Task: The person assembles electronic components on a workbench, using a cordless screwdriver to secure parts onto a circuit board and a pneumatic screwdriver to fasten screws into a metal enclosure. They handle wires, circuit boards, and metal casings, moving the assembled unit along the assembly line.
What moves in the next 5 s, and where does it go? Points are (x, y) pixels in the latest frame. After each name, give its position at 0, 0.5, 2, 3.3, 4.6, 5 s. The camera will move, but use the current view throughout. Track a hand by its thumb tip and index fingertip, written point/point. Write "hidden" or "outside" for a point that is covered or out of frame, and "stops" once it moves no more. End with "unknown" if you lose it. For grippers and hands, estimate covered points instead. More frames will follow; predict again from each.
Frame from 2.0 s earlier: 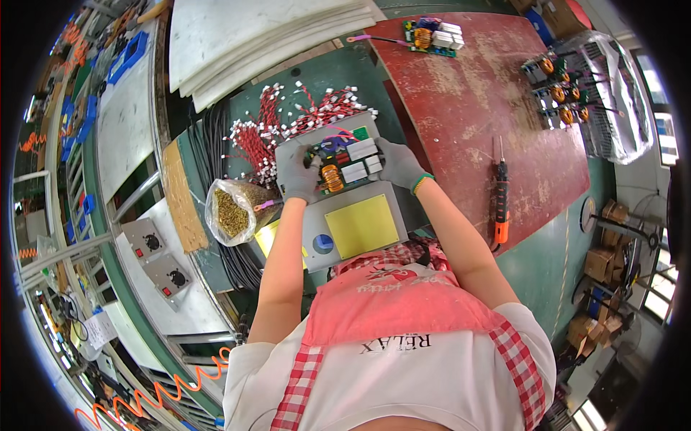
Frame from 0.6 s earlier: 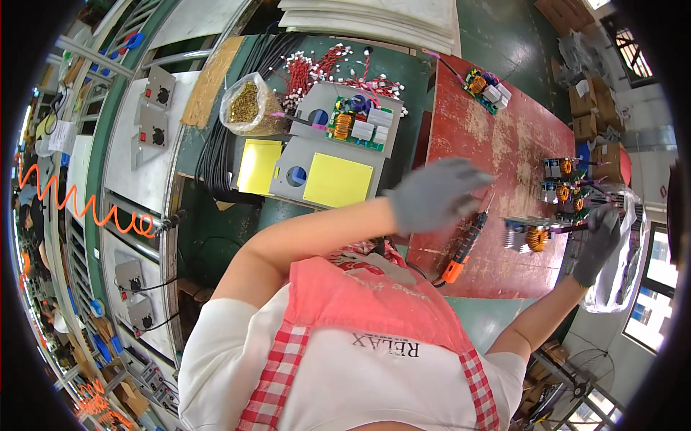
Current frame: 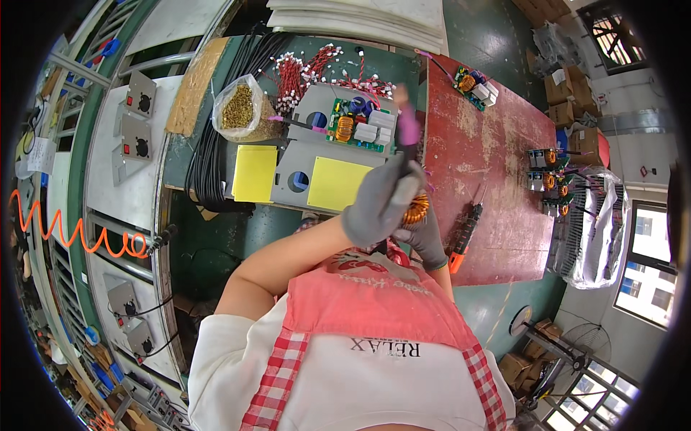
green circuit board with copper coil and pink-tipped lead: (415, 209) (338, 184) (348, 187) (343, 187) (340, 181) (340, 181)
left hand: (408, 178)/(414, 182) (286, 192)/(289, 191) (314, 170)/(315, 156) (315, 174)/(311, 157) (246, 112)/(247, 96) (250, 119)/(249, 108)
right hand: (395, 234)/(407, 184) (359, 208)/(366, 179) (349, 212)/(370, 182) (349, 213)/(371, 184) (472, 249)/(466, 235) (473, 243)/(475, 235)

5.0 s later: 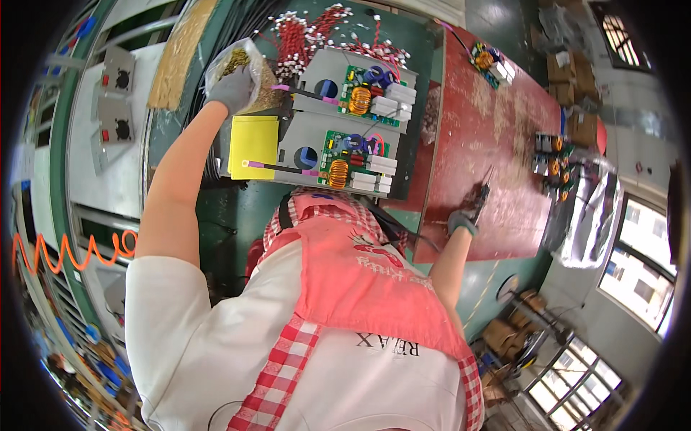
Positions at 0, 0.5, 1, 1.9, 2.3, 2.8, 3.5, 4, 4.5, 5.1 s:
orange and black electric screwdriver: (473, 207) (558, 331) (551, 313) (470, 242) (467, 202) (395, 118) (376, 119) (353, 121) (485, 182) (468, 256)
handful of small brass screws: hidden hidden (272, 114) (345, 169) (336, 163) hidden hidden hidden (316, 145) (340, 176)
left hand: (247, 87)/(245, 74) (225, 65)/(226, 66) (265, 82)/(276, 94) (346, 149)/(359, 157) (335, 142)/(345, 147) (329, 149)/(317, 141) (338, 150)/(325, 142) (338, 149)/(327, 142) (311, 130)/(322, 125) (343, 157)/(352, 158)
right hand: (476, 218)/(479, 210) (555, 347)/(565, 335) (561, 354)/(580, 324) (512, 280)/(532, 228) (510, 221)/(530, 171) (386, 117)/(401, 89) (352, 127)/(360, 107) (334, 138)/(332, 116) (456, 192)/(489, 163) (456, 265)/(496, 236)

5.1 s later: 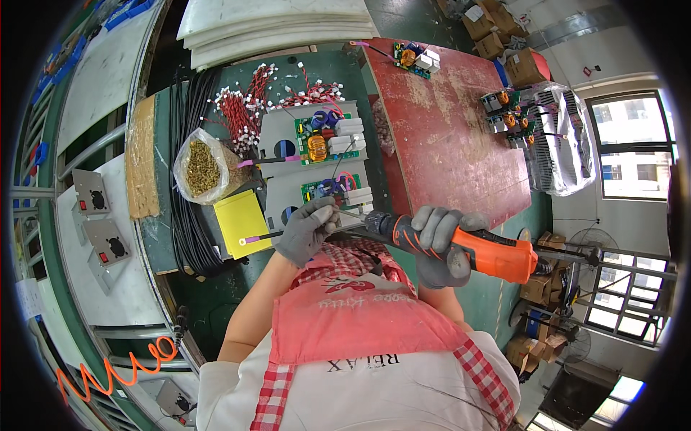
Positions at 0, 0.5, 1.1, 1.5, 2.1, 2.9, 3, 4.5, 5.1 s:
orange and black electric screwdriver: (453, 245) (463, 250) (497, 255) (482, 245) (440, 216) (408, 213) (412, 208) (399, 250) (389, 246)
handful of small brass screws: (327, 220) (336, 224) (370, 240) (372, 241) hidden hidden hidden (319, 252) (314, 252)
left hand: (324, 203)/(331, 201) (332, 210)/(340, 211) (365, 228)/(372, 231) (365, 227)/(373, 231) (351, 216)/(351, 217) (353, 210)/(356, 216) (354, 210)/(357, 215) (312, 238)/(321, 237) (306, 238)/(316, 238)
right hand: (450, 254)/(471, 217) (462, 259)/(483, 225) (496, 262)/(508, 234) (477, 247)/(487, 222) (418, 215)/(428, 194) (384, 227)/(381, 214) (386, 222)/(384, 207) (396, 257)/(393, 221) (386, 253)/(385, 217)

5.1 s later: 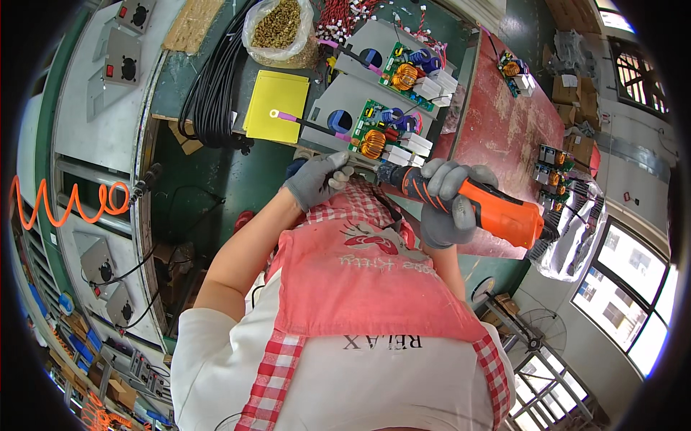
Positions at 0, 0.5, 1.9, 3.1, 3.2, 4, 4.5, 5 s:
orange and black electric screwdriver: (464, 200) (439, 180) (458, 139) (476, 124) (475, 125) (501, 135) (523, 178) (505, 168)
handful of small brass screws: (340, 172) hidden hidden hidden hidden hidden hidden (329, 140)
left hand: (341, 153)/(351, 160) (334, 151)/(338, 158) (353, 120)/(360, 129) (379, 94)/(380, 111) (377, 94)/(379, 109) (401, 102)/(409, 121) (351, 126)/(355, 124) (325, 119)/(334, 121)
right hand: (457, 206)/(479, 170) (420, 175)/(441, 144) (408, 106)/(413, 99) (451, 101)/(458, 92) (452, 102)/(460, 93) (466, 108)/(476, 98) (513, 152)/(523, 146) (500, 153)/(511, 144)

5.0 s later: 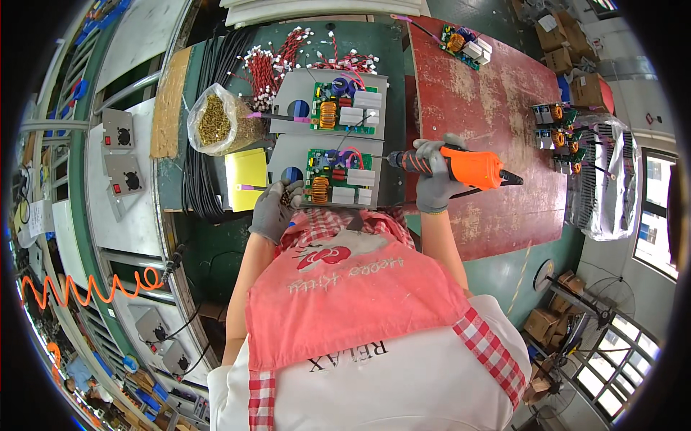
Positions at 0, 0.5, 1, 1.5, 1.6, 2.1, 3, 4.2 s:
orange and black electric screwdriver: (450, 166) (419, 157) (425, 131) (422, 198) (417, 195) (414, 155) (372, 39) (372, 37)
handful of small brass screws: (288, 198) (289, 198) (297, 187) (304, 175) (302, 175) (304, 169) hidden hidden
left hand: (277, 183)/(287, 180) (280, 183)/(288, 181) (289, 175)/(294, 169) (292, 151)/(308, 163) (291, 151)/(308, 162) (295, 147)/(308, 155) (331, 98)/(318, 95) (331, 94)/(319, 91)
right hand: (435, 152)/(450, 134) (388, 158)/(396, 140) (400, 138)/(406, 110) (431, 220)/(439, 162) (427, 223)/(434, 159) (421, 170)/(426, 107) (353, 36)/(360, 19) (354, 34)/(361, 16)

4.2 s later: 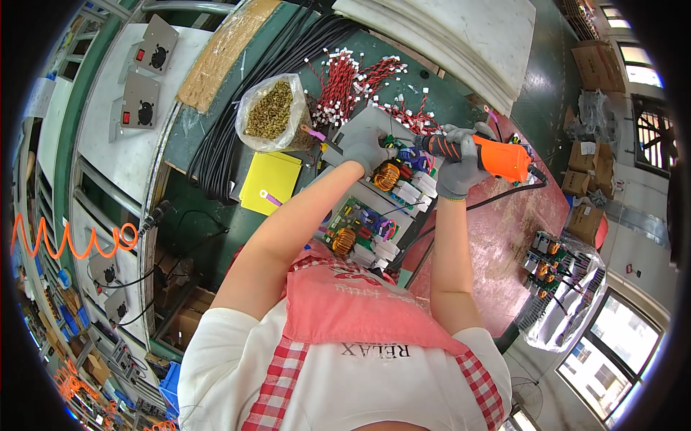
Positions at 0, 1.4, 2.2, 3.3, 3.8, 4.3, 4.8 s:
orange and black electric screwdriver: (478, 153) (478, 154) (448, 138) (499, 313) (470, 341) (468, 323) (476, 312)
handful of small brass screws: hidden hidden hidden (370, 191) (362, 218) (362, 228) (370, 234)
left hand: (394, 149)/(382, 136) (392, 152)/(381, 141) (393, 149)/(382, 140) (379, 173)/(392, 175) (373, 192)/(381, 209) (369, 204)/(381, 216) (378, 217)/(389, 227)
right hand: (467, 140)/(482, 125) (468, 138)/(482, 125) (417, 126)/(430, 110) (506, 324)/(537, 306) (473, 348)/(509, 332) (482, 327)/(507, 308) (482, 308)/(505, 291)

